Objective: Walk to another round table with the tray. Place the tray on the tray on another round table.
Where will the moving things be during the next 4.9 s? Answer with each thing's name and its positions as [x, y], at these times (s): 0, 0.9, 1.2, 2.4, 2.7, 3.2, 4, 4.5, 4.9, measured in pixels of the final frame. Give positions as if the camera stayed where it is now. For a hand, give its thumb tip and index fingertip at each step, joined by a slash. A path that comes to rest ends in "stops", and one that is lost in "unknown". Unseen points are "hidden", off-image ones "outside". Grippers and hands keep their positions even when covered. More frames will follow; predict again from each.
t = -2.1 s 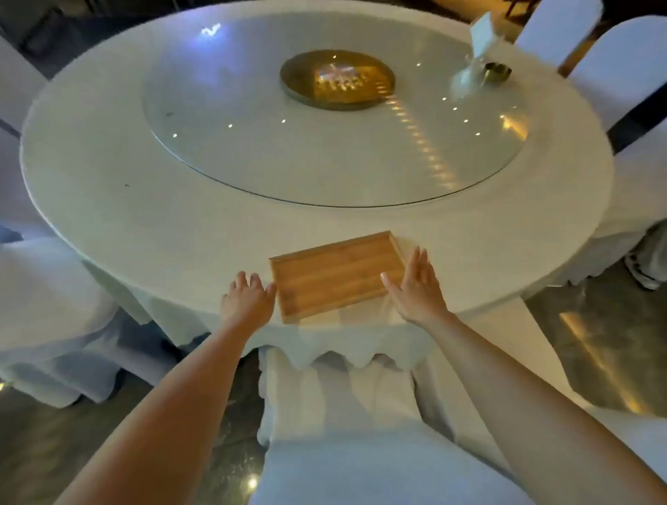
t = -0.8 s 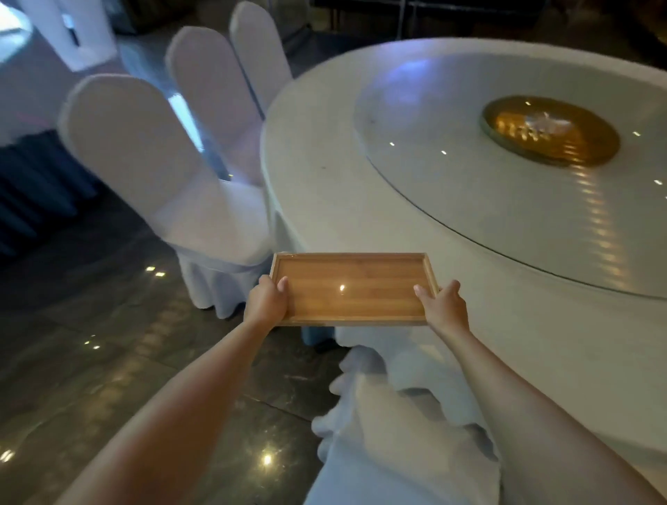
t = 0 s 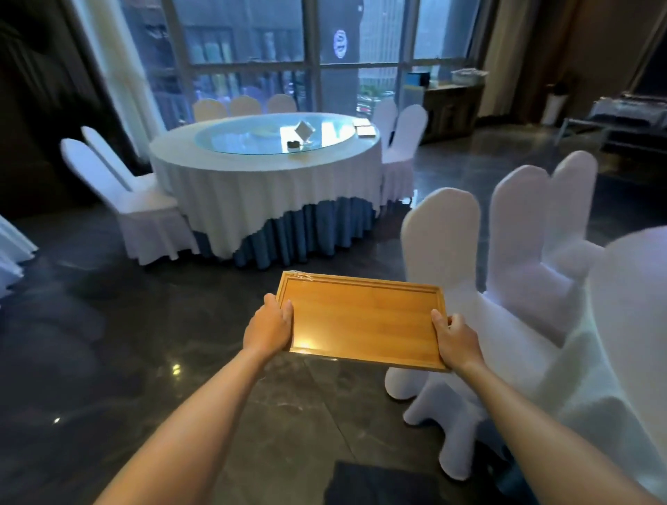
wooden tray: [362, 321] [334, 176] [331, 159] [370, 122] [373, 124] [371, 123] [369, 131] stops
left hand: [286, 296]/[279, 305] [297, 166]/[292, 174] [299, 150]/[296, 158] [350, 118]/[348, 123] [354, 120]/[352, 127] [354, 121]/[353, 128] [363, 132]/[364, 138] stops
right hand: [434, 308]/[436, 322] [368, 167]/[369, 178] [358, 150]/[360, 160] [389, 115]/[391, 121] [390, 116]/[391, 122] [384, 115]/[384, 121] [368, 124]/[369, 128] stops

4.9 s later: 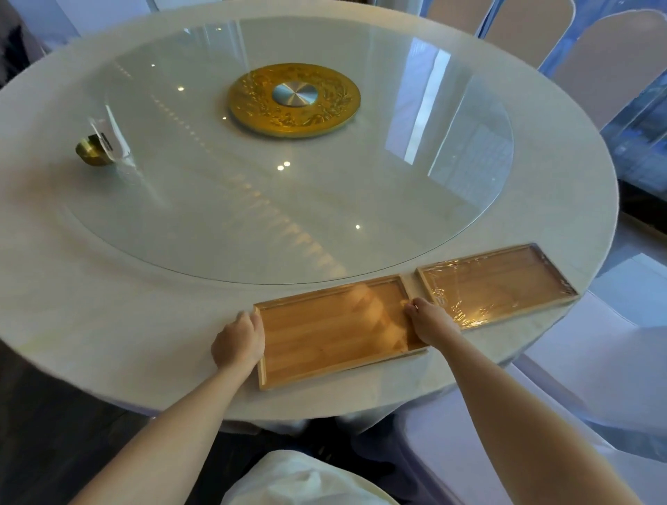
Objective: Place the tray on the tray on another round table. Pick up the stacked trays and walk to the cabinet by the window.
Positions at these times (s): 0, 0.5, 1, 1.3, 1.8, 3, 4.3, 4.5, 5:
wooden tray: [336, 330] [332, 330] [332, 330] [332, 330] [332, 330] [332, 330] [344, 367] [347, 364] [448, 324]
wooden tray: hidden hidden hidden hidden hidden hidden [342, 370] [345, 366] [443, 329]
plastic-wrapped wooden tray: [496, 285] [496, 285] [496, 285] [491, 287] [493, 274] [335, 325] [338, 324] [342, 321] [455, 282]
left hand: [248, 310]/[243, 327] [351, 260]/[341, 267] [436, 276]/[410, 279] [435, 276]/[409, 282] [439, 260]/[414, 264] [261, 316]/[243, 328] [264, 317]/[271, 341] [268, 309]/[261, 326] [389, 246]/[380, 263]
right hand: [408, 300]/[410, 310] [481, 284]/[496, 276] [562, 273]/[571, 277] [560, 271]/[563, 281] [560, 270]/[566, 280] [420, 297]/[421, 310] [405, 303]/[402, 322] [415, 301]/[405, 312] [552, 288]/[529, 305]

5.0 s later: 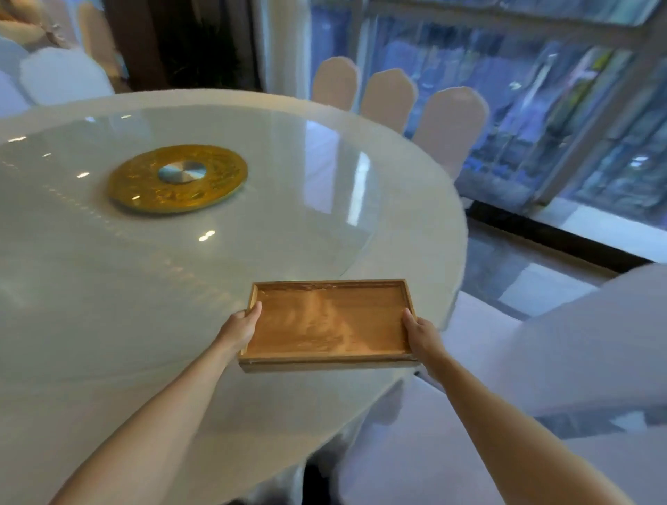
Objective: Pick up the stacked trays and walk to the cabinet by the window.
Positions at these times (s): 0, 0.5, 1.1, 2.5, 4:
wooden tray: [329, 363] [491, 442] outside outside outside
wooden tray: [329, 369] [486, 446] outside outside outside
plastic-wrapped wooden tray: [329, 321] [528, 396] outside hidden outside
left hand: [261, 300]/[263, 318] [461, 313]/[451, 335] outside outside outside
right hand: [406, 308]/[396, 327] outside unknown

